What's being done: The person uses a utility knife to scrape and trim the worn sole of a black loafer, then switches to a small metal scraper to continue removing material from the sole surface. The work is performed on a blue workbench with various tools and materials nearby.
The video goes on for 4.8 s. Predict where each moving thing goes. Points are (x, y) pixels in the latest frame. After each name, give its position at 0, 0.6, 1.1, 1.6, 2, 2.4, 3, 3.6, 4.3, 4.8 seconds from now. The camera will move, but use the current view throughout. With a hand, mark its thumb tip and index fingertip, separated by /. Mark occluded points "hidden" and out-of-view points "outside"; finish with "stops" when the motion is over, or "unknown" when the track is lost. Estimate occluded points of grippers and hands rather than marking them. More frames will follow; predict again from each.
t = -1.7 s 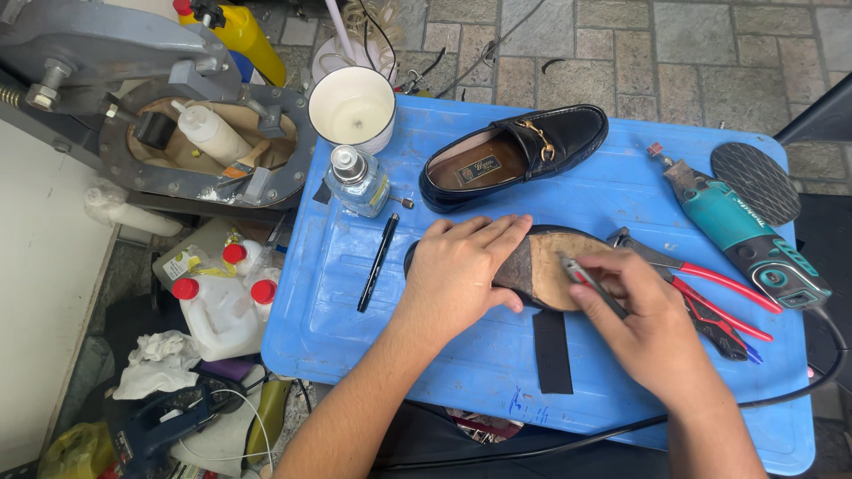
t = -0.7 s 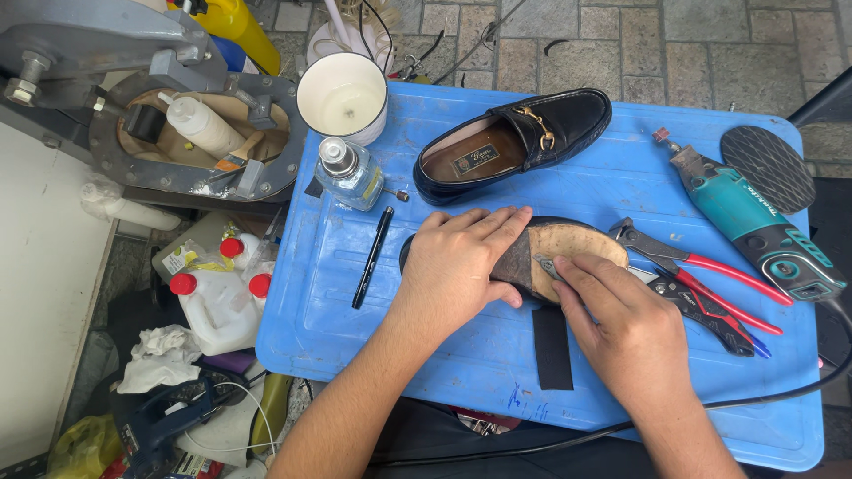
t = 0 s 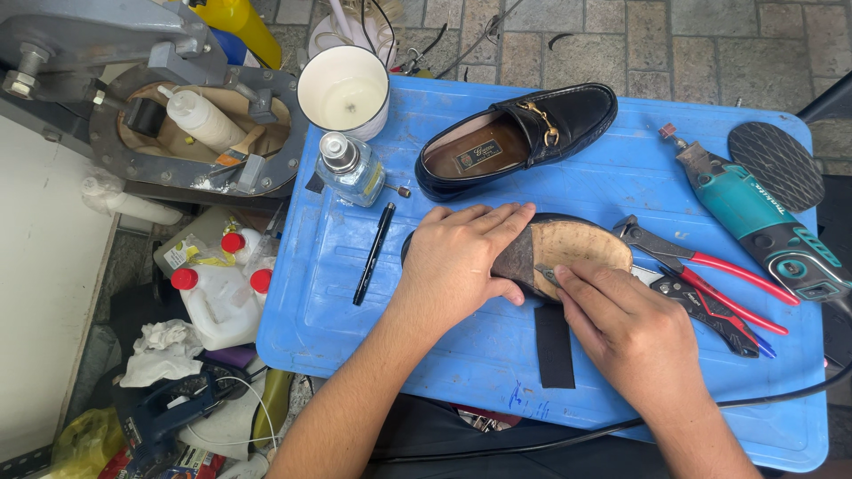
right hand: (563, 298)/(562, 272) (561, 297)/(562, 272) (561, 301)/(559, 276) (566, 310)/(558, 281) (565, 293)/(568, 272) (560, 284)/(562, 261) (558, 284)/(559, 261) (568, 296)/(560, 269) (567, 308)/(558, 281) (563, 280)/(566, 262)

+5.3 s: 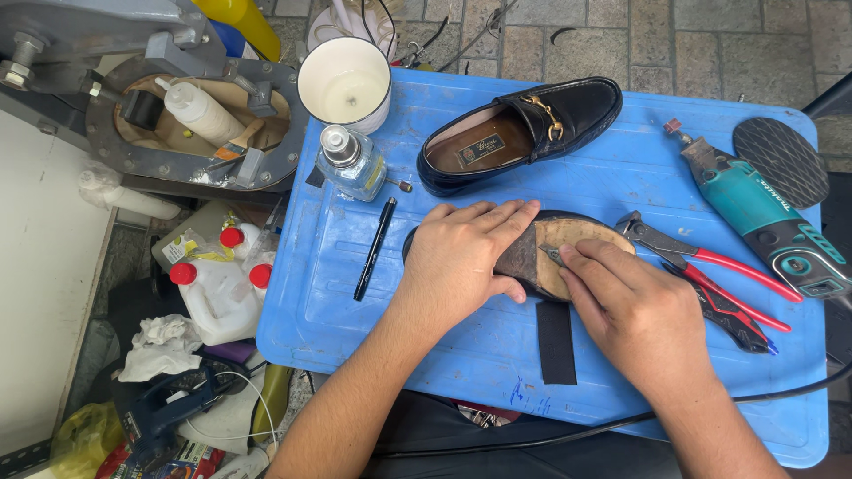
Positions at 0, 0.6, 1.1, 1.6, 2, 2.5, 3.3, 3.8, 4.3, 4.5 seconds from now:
slim grey and red utility knife: (588, 279) (591, 282) (592, 286) (596, 293) (592, 290) (593, 295) (595, 296) (594, 291) (588, 284) (587, 282)
right hand: (567, 273)/(568, 254) (581, 292)/(565, 260) (579, 299)/(564, 270) (581, 308)/(568, 281) (571, 301)/(563, 277) (574, 307)/(564, 280) (568, 305)/(566, 278) (568, 293)/(569, 268) (566, 276)/(568, 255) (570, 279)/(567, 257)

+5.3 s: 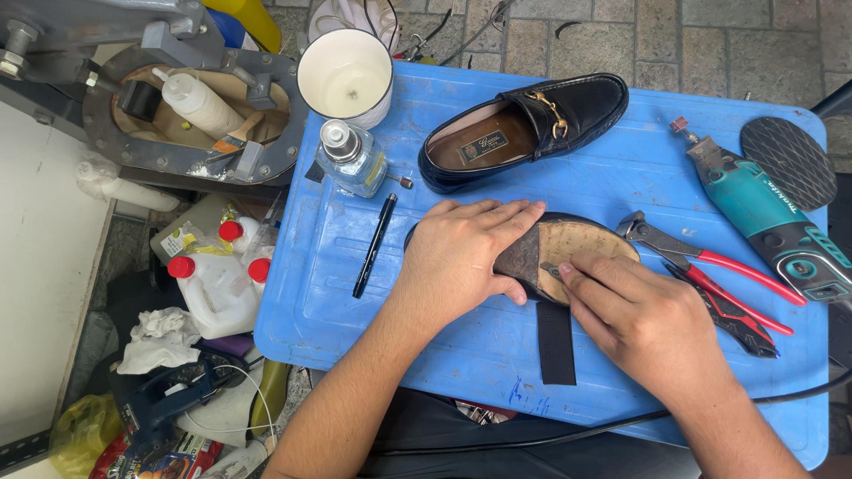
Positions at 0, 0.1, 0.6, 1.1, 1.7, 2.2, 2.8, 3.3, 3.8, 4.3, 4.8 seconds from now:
slim grey and red utility knife: (592, 290) (592, 290) (593, 292) (620, 290) (614, 291) (595, 291) (592, 291) (592, 295) (591, 295) (597, 294) (587, 312)
left hand: (523, 305)/(537, 200) (520, 304)/(537, 200) (524, 306)/(539, 200) (556, 273)/(548, 236) (558, 268)/(534, 223) (538, 303)/(546, 217) (534, 306)/(545, 228) (533, 303)/(544, 228) (535, 304)/(544, 228) (545, 297)/(545, 242) (545, 288)/(546, 207)
right hand: (576, 298)/(565, 273) (575, 298)/(565, 275) (568, 292)/(569, 269) (591, 272)/(598, 252) (580, 284)/(592, 268) (567, 289)/(571, 268) (577, 299)/(565, 274) (570, 299)/(570, 276) (565, 294)/(567, 274) (571, 294)/(572, 269) (560, 305)/(578, 272)

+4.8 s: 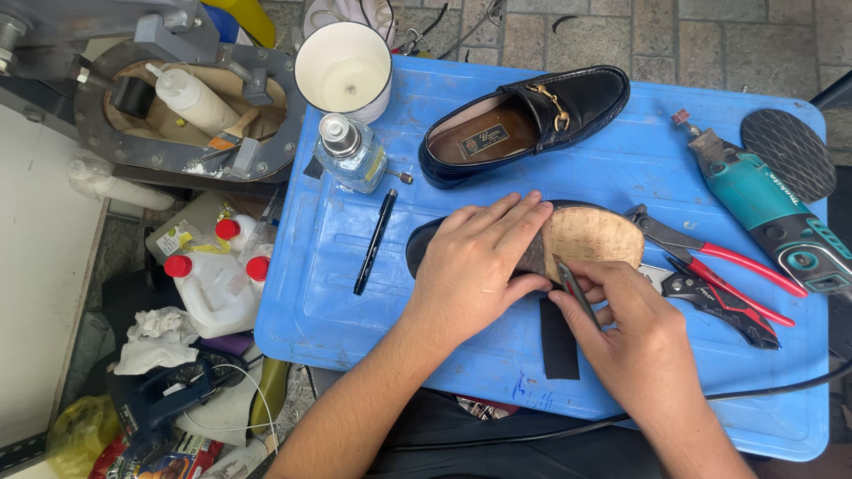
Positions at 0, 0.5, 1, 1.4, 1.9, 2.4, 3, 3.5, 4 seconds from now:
slim grey and red utility knife: (587, 307) (632, 317) (630, 348) (599, 335) (586, 351) (577, 355) (590, 369) (661, 327) (661, 322)
left hand: (545, 284)/(546, 202) (551, 245)/(538, 236) (536, 288)/(549, 199) (534, 287)/(549, 200) (532, 288)/(546, 201) (531, 290)/(548, 202) (532, 294)/(548, 202) (550, 292)/(560, 223) (556, 260)/(555, 240)
right hand: (560, 301)/(578, 268) (667, 309)/(649, 268) (587, 307)/(600, 277) (559, 294)/(575, 280) (547, 299)/(562, 289) (546, 302)/(558, 298) (554, 315)/(567, 314) (612, 297)/(619, 278) (624, 297)/(622, 275)

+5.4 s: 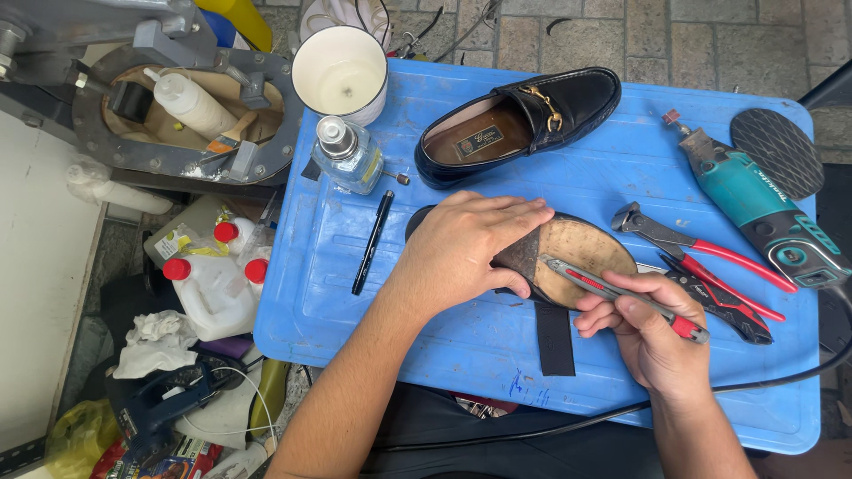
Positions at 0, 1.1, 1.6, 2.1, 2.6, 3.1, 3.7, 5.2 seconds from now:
slim grey and red utility knife: (624, 298) (622, 309) (633, 292) (654, 328) (592, 346) (584, 344) (577, 353) (621, 318)
left hand: (526, 299)/(548, 208) (526, 301)/(551, 210) (528, 299)/(547, 253) (526, 282)/(531, 208) (527, 279)/(529, 206) (524, 280)/(527, 206) (523, 279)/(525, 207) (518, 291)/(535, 213)
right hand: (630, 298)/(610, 277) (620, 309)/(606, 294) (659, 299)/(629, 271) (623, 308)/(627, 298) (548, 301)/(568, 289) (545, 299)/(562, 289) (538, 304)/(555, 304) (591, 306)/(582, 289)

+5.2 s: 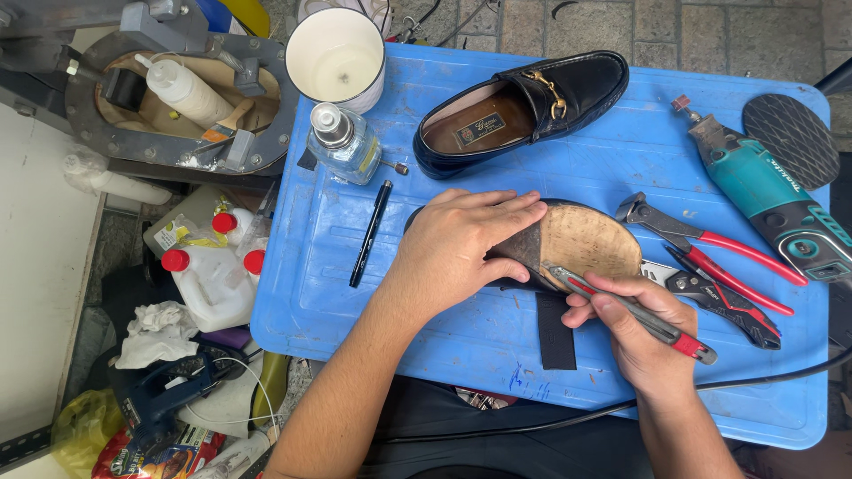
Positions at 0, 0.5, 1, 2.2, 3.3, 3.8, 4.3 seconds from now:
black loafer with worn tan sole: (524, 245) (524, 245) (525, 245) (526, 240) (541, 241) (516, 232) (505, 236)
slim grey and red utility knife: (630, 311) (629, 312) (629, 314) (634, 342) (710, 246) (689, 253) (667, 261)
black and red folding blade scraper: (712, 298) (712, 298) (712, 298) (712, 298) (712, 298) (706, 277) (683, 301)
left hand: (524, 285)/(542, 204) (523, 285)/(541, 205) (524, 286)/(542, 205) (533, 276)/(539, 196) (540, 290)/(549, 203) (512, 282)/(506, 190) (506, 284)/(497, 191)
right hand: (599, 299)/(590, 282) (603, 299)/(592, 282) (597, 303)/(589, 284) (597, 326)/(612, 305) (707, 247)/(713, 231) (663, 290)/(682, 249) (650, 300)/(682, 279)

